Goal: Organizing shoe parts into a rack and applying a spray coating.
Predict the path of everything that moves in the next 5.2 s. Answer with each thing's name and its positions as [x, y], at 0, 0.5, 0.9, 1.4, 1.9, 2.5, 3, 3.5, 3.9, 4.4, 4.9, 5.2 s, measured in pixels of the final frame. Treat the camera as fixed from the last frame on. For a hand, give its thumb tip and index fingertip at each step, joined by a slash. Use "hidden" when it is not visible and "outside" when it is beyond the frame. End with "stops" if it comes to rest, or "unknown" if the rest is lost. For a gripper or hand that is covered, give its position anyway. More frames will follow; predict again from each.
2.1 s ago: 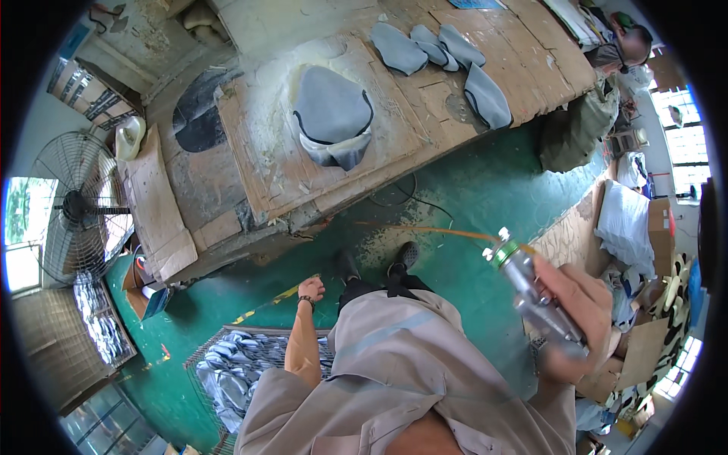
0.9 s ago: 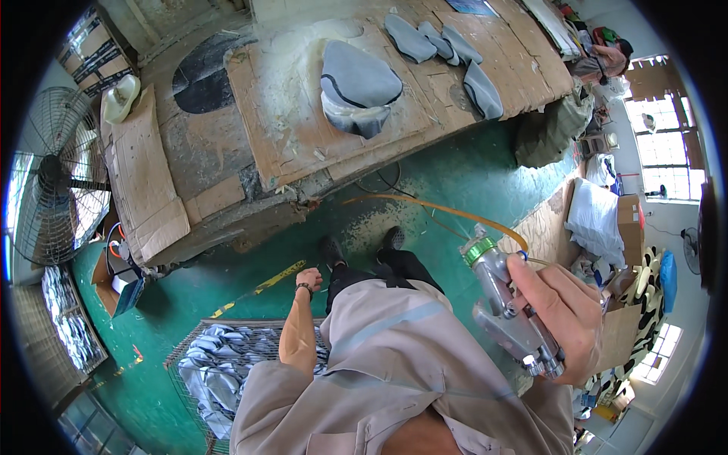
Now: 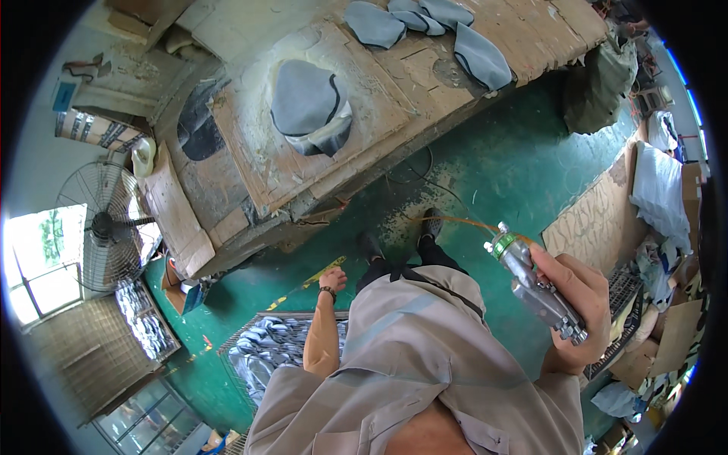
metal spray gun with green collar: [537, 287] [567, 187] [532, 189] [524, 152] [556, 204] [603, 186] [569, 183] [574, 194] [584, 195] [565, 203] [413, 278] [328, 311]
grey fabric piece with black trim: [305, 98] [305, 98] [305, 98] [305, 98] [305, 98] [307, 90] outside [444, 64] stops
left hand: [339, 269]/[341, 267] [353, 280]/[354, 276] [348, 259]/[349, 257] [345, 240]/[345, 236] [276, 167]/[266, 163] [281, 124]/[276, 116] outside [438, 86]/[415, 70] [375, 198]/[370, 194] [358, 287]/[359, 285] [324, 259]/[326, 257] [323, 275]/[327, 271]
right hand: [541, 299]/[538, 246] [573, 201]/[561, 144] [544, 221]/[528, 126] [535, 181]/[514, 111] [582, 207]/[551, 151] [606, 205]/[597, 144] [580, 211]/[570, 148] [578, 224]/[575, 162] [589, 219]/[579, 155] [569, 222]/[557, 162] [419, 302]/[414, 228] [350, 324]/[314, 254]

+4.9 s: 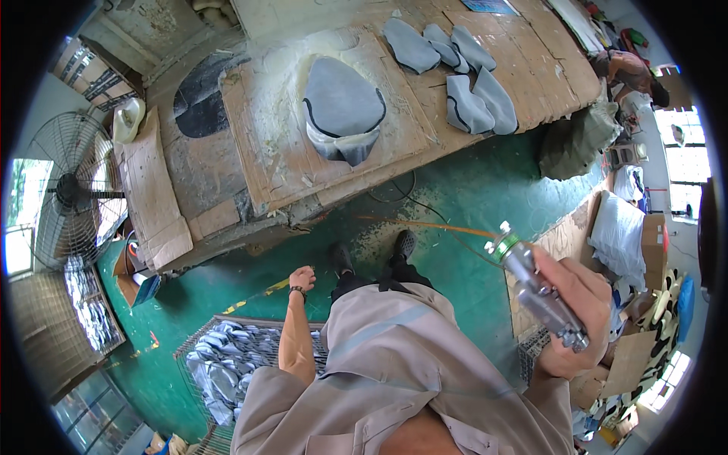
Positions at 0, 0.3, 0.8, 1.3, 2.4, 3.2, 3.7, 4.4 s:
metal spray gun with green collar: [538, 290] [490, 320] [407, 340] [346, 403] [553, 325] [575, 242] [526, 266] [514, 220]
left hand: [310, 269]/[311, 266] [305, 284]/[309, 281] [307, 277]/[308, 273] [312, 287]/[314, 284] [316, 120]/[311, 108] [312, 128]/[304, 116] [374, 142]/[337, 123] [349, 226]/[337, 216]
right hand: [540, 307]/[543, 255] [500, 329]/[502, 269] [424, 356]/[421, 277] [372, 408]/[334, 370] [549, 338]/[561, 288] [568, 259]/[581, 205] [532, 274]/[532, 210] [520, 243]/[511, 180]

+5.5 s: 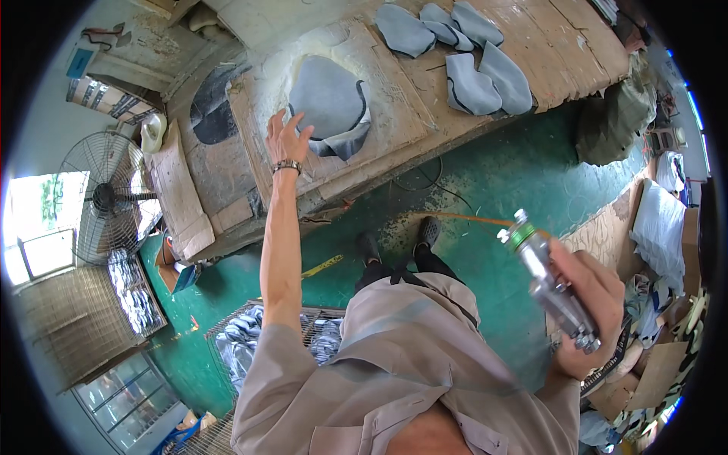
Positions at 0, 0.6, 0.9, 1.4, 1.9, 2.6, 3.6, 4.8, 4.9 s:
metal spray gun with green collar: [551, 284] [566, 291] [567, 292] [569, 294] [564, 289] [515, 264] [246, 326] [404, 369] [406, 369]
grey fabric piece with black trim: [326, 98] [328, 93] [346, 47] [433, 72] [432, 81] stops
left hand: [306, 129]/[299, 114] [297, 100]/[292, 94] [318, 33]/[307, 29] [412, 91]/[403, 83] [401, 115]/[379, 119] [333, 264]/[333, 260] [326, 263]/[327, 259] [299, 127]/[294, 114] [301, 121]/[296, 108]
right hand: [539, 309]/[552, 245] [557, 313]/[576, 252] [558, 318]/[572, 258] [571, 323]/[576, 263] [562, 308]/[572, 251] [510, 288]/[525, 220] [255, 344]/[230, 276] [417, 381]/[410, 332] [420, 380]/[411, 331]

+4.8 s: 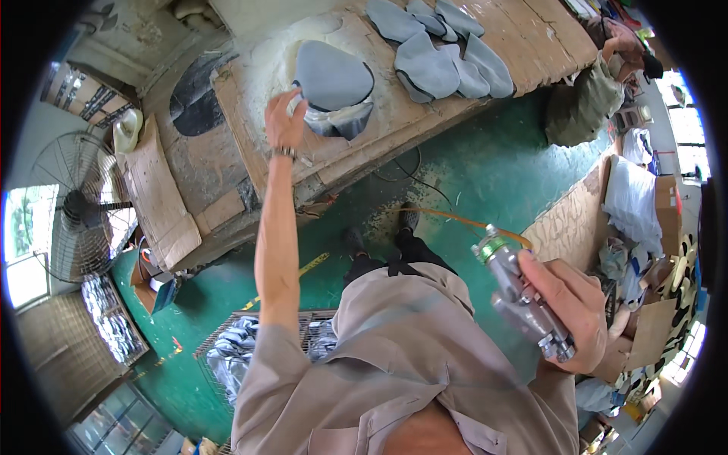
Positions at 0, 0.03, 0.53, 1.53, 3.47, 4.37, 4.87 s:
metal spray gun with green collar: [522, 296] [524, 295] [565, 241] [574, 186] [604, 180] [486, 157] [414, 124]
grey fabric piece with black trim: [333, 76] [333, 76] [333, 76] [333, 76] [336, 72] [199, 27] [212, 100]
left hand: [304, 105]/[298, 93] [306, 99]/[301, 86] [306, 101]/[298, 91] [288, 136]/[270, 130] [313, 107]/[307, 100] [169, 29]/[163, 29] [211, 133]/[206, 120]
right hand: [526, 311]/[532, 246] [528, 309]/[533, 245] [563, 262]/[569, 199] [571, 208]/[570, 142] [606, 193]/[599, 152] [491, 176]/[477, 123] [421, 144]/[416, 94]

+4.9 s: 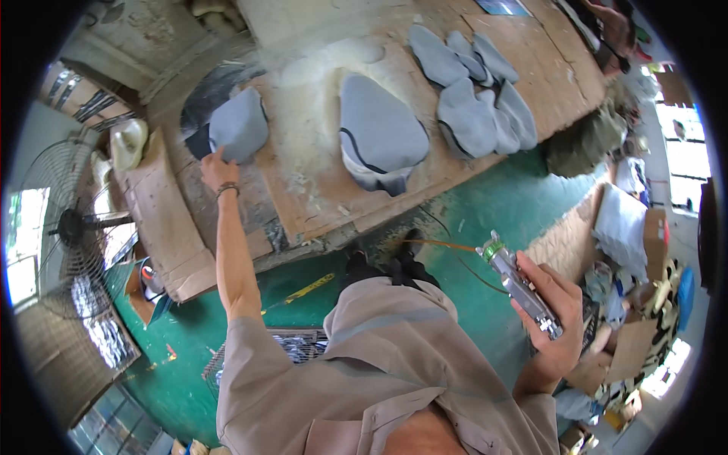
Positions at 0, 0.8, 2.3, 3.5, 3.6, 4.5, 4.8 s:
metal spray gun with green collar: [521, 288] [563, 338] [501, 409] [594, 293] [595, 285] [584, 275] [589, 284]
left hand: [233, 162]/[227, 147] [307, 278]/[297, 273] [320, 244]/[316, 237] [360, 159]/[344, 143] [354, 160]/[339, 143] [324, 283]/[317, 278] [339, 306]/[333, 300]
right hand: [525, 310]/[524, 253] [563, 342]/[572, 310] [507, 408]/[513, 389] [587, 306]/[602, 268] [589, 297]/[602, 258] [582, 291]/[587, 245] [587, 296]/[595, 257]

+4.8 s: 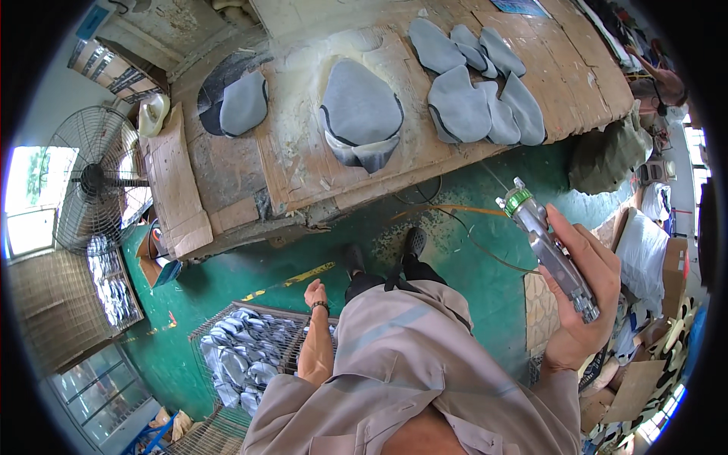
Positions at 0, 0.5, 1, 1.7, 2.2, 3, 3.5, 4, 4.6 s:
metal spray gun with green collar: [552, 253] [560, 309] [583, 297] [567, 293] [478, 266] [394, 230] [494, 242] [567, 279] [500, 308]
grey fabric piece with black trim: [361, 102] [361, 102] [361, 102] [364, 98] [236, 58] [206, 130] stops
left hand: [321, 286]/[317, 279] [314, 225]/[309, 218] [339, 139]/[327, 126] [336, 120]/[329, 113] [202, 52]/[193, 51] [218, 152]/[207, 149] [241, 190]/[230, 191] [311, 286]/[303, 281] [315, 271]/[313, 267]
right hand: [553, 273]/[556, 209] [548, 318]/[564, 271] [586, 303]/[595, 255] [568, 310]/[573, 259] [479, 290]/[480, 228] [389, 249]/[395, 188] [494, 261]/[503, 192] [571, 296]/[567, 247] [499, 337]/[515, 263]

